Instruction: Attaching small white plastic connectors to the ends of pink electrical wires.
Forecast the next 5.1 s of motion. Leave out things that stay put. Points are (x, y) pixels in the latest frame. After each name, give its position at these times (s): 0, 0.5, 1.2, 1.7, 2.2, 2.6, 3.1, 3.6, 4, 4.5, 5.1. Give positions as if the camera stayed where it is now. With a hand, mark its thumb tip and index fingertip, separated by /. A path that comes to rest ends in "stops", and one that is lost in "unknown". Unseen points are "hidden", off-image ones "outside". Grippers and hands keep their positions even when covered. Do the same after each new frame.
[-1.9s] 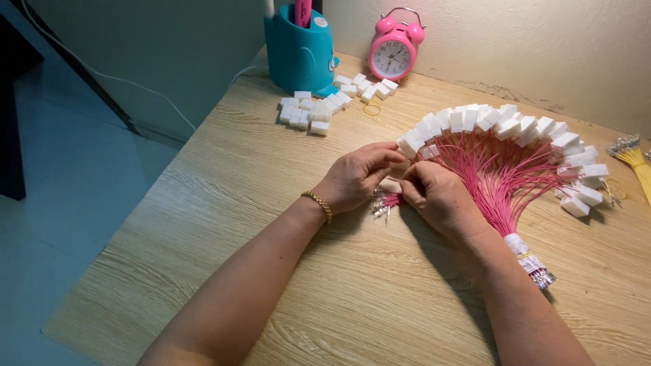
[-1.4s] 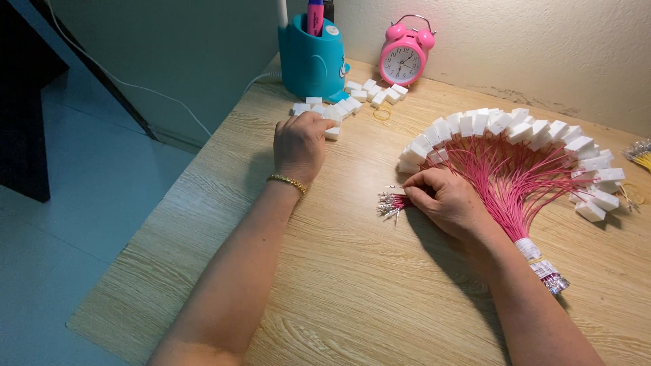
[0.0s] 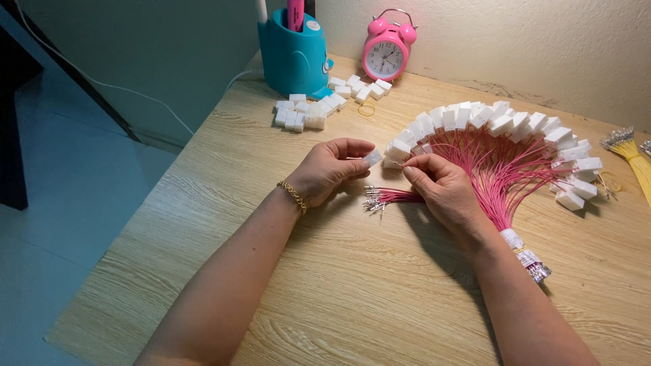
small white plastic connector: (372, 159) (381, 165) (382, 169) (381, 169) (382, 170) (384, 172) stops
thin pink wire: (402, 166) (402, 169) (401, 172) (401, 172) (398, 174) (396, 176) stops
left hand: (371, 166)/(371, 147) (381, 173)/(381, 153) (379, 174)/(383, 157) (376, 170)/(383, 156) (378, 173)/(384, 157) (379, 176)/(385, 160) (382, 178)/(389, 165) stops
right hand: (404, 170)/(402, 167) (405, 174)/(405, 172) (406, 176)/(405, 173) (408, 176)/(408, 174) (404, 177)/(404, 176) (401, 179)/(401, 177) (399, 179)/(399, 176) (397, 180)/(399, 178) stops

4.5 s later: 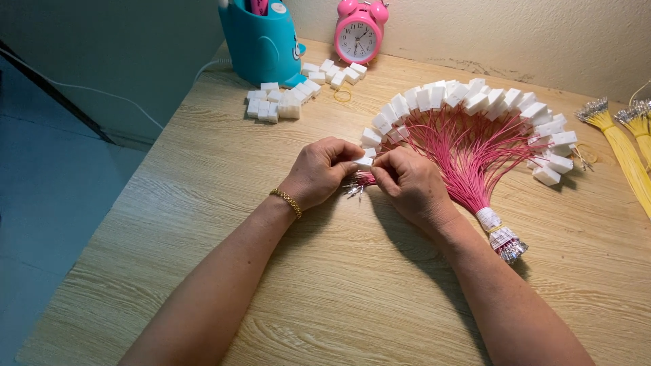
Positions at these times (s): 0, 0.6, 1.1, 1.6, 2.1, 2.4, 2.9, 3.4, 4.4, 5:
right hand: (374, 168)/(376, 167) (374, 169)/(376, 166) (377, 167)/(375, 163) (378, 166)/(377, 164) (386, 163)/(387, 165) (388, 163)/(389, 166) (386, 164)/(388, 169) stops

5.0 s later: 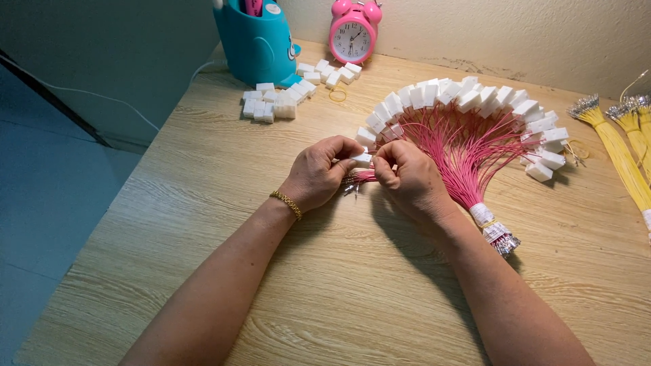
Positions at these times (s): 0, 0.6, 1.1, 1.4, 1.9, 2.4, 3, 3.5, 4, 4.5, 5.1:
small white plastic connector: (361, 160) (361, 158) (363, 158) (362, 156) (407, 118) (424, 97) stops
thin pink wire: (372, 161) (373, 157) (374, 157) (374, 155) (422, 123) hidden hidden hidden hidden hidden hidden
thin pink wire: hidden hidden hidden hidden hidden (363, 158) (362, 171) (363, 174) (360, 165) (362, 161) (364, 160)
left hand: (355, 160)/(360, 151) (354, 159)/(360, 149) (357, 159)/(362, 149) (357, 157)/(361, 147) (355, 154)/(361, 134) (344, 151)/(362, 136) (342, 158)/(352, 150) (347, 173)/(346, 169) (352, 163)/(352, 165) (350, 164)/(354, 159) (353, 158)/(354, 157)
right hand: (378, 164)/(379, 163) (376, 158)/(376, 159) (376, 158)/(375, 158) (377, 156)/(376, 156) (419, 125)/(418, 123) (370, 161)/(366, 156) (374, 173)/(378, 171) (371, 173)/(380, 172) (365, 166)/(366, 168) (371, 164)/(370, 164) (369, 167)/(369, 163)

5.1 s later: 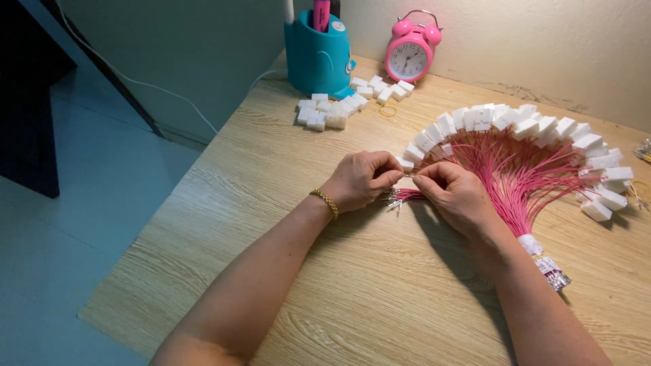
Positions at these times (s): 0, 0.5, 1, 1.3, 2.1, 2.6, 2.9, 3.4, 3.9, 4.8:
small white plastic connector: (336, 121) (359, 133) (388, 148) (387, 150) (381, 153) (394, 164) (397, 165) (397, 167) (402, 169) (406, 175)
thin pink wire: (410, 175) (412, 174) (422, 166) (424, 167) (424, 168) (422, 168) (422, 170) (423, 173) (422, 174) (418, 177)
left hand: (399, 172)/(400, 171) (341, 120)/(344, 115) (389, 150)/(387, 137) (385, 151)/(387, 136) (379, 152)/(386, 137) (392, 170)/(396, 154) (394, 171)/(398, 153) (394, 174)/(399, 156) (395, 178)/(400, 162) (404, 182)/(408, 169)
right hand: (414, 182)/(414, 179) (419, 178)/(417, 175) (427, 172)/(425, 171) (428, 169)/(426, 169) (426, 171)/(429, 169) (427, 173)/(429, 171) (428, 176)/(428, 176) (429, 181)/(427, 180) (426, 183)/(425, 183) (422, 185)/(419, 184)

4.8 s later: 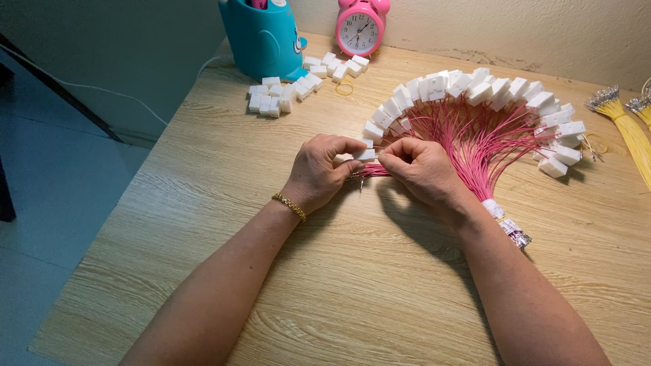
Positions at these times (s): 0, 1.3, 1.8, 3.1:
left hand: (364, 162)/(366, 148) (364, 167)/(361, 157) stops

